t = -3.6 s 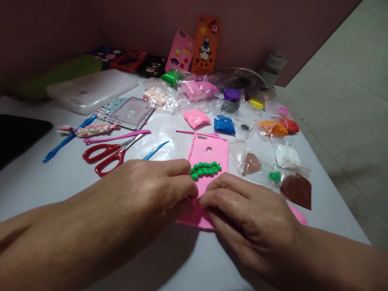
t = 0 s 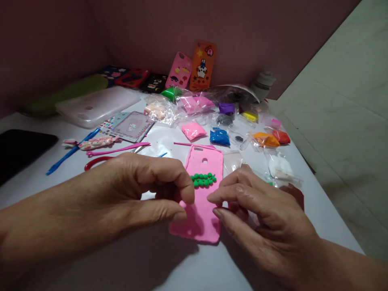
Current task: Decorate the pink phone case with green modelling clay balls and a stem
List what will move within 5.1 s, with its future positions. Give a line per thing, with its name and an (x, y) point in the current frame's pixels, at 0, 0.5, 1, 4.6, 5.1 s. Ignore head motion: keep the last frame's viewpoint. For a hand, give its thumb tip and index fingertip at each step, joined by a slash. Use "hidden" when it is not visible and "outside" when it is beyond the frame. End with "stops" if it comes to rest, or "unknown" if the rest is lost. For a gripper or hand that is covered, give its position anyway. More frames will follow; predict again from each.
right hand: (223, 200)/(206, 207) (225, 203)/(205, 199) (219, 205)/(204, 210) (205, 214)/(194, 228) unknown

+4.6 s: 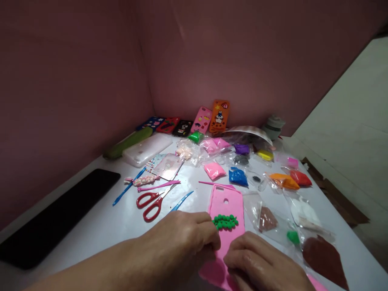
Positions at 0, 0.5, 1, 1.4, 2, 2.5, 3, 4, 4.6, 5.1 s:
small pink clay piece: hidden hidden hidden hidden hidden hidden hidden (217, 236) outside outside
left hand: (201, 245)/(210, 264) (210, 252)/(218, 255) (203, 235)/(210, 258) (213, 243)/(211, 275) (216, 255)/(217, 272) (216, 254)/(213, 272) (216, 257)/(217, 269) (218, 238)/(222, 248) outside outside

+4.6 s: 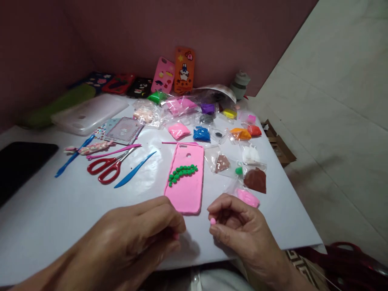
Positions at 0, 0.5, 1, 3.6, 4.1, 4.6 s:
small bag of light pink clay: (246, 197) (246, 197) (246, 197) (239, 200) (227, 210) (220, 209)
small pink clay piece: (176, 237) (201, 233) (200, 231) hidden hidden hidden
left hand: (176, 229)/(170, 247) (202, 234)/(212, 238) (202, 230)/(207, 238) unknown
right hand: (203, 236)/(210, 215) (205, 230)/(207, 225) (206, 230)/(206, 228) (236, 204)/(236, 175) (224, 214)/(215, 192) (220, 216)/(212, 189)

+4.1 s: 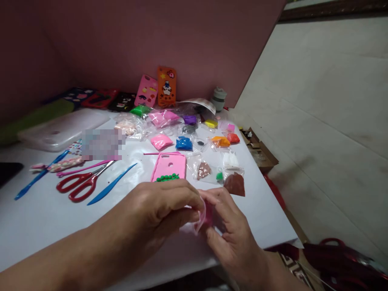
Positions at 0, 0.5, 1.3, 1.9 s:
small bag of light pink clay: (204, 215) (198, 215) (202, 230) (199, 238)
left hand: (196, 202)/(200, 223) (178, 206)/(186, 220) (180, 203)/(181, 218) (190, 219)/(182, 242)
right hand: (203, 220)/(191, 198) (200, 223)/(189, 196) (196, 206)/(197, 211) (195, 222)/(196, 233)

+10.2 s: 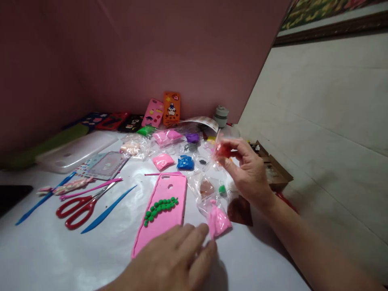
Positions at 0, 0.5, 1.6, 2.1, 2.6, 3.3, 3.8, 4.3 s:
bag of red clay: (223, 150) (200, 180) (198, 277) outside outside (201, 286) outside outside
left hand: (203, 256)/(216, 242) (180, 187)/(185, 196) outside unknown
right hand: (221, 155)/(220, 145) (202, 183)/(192, 173) unknown

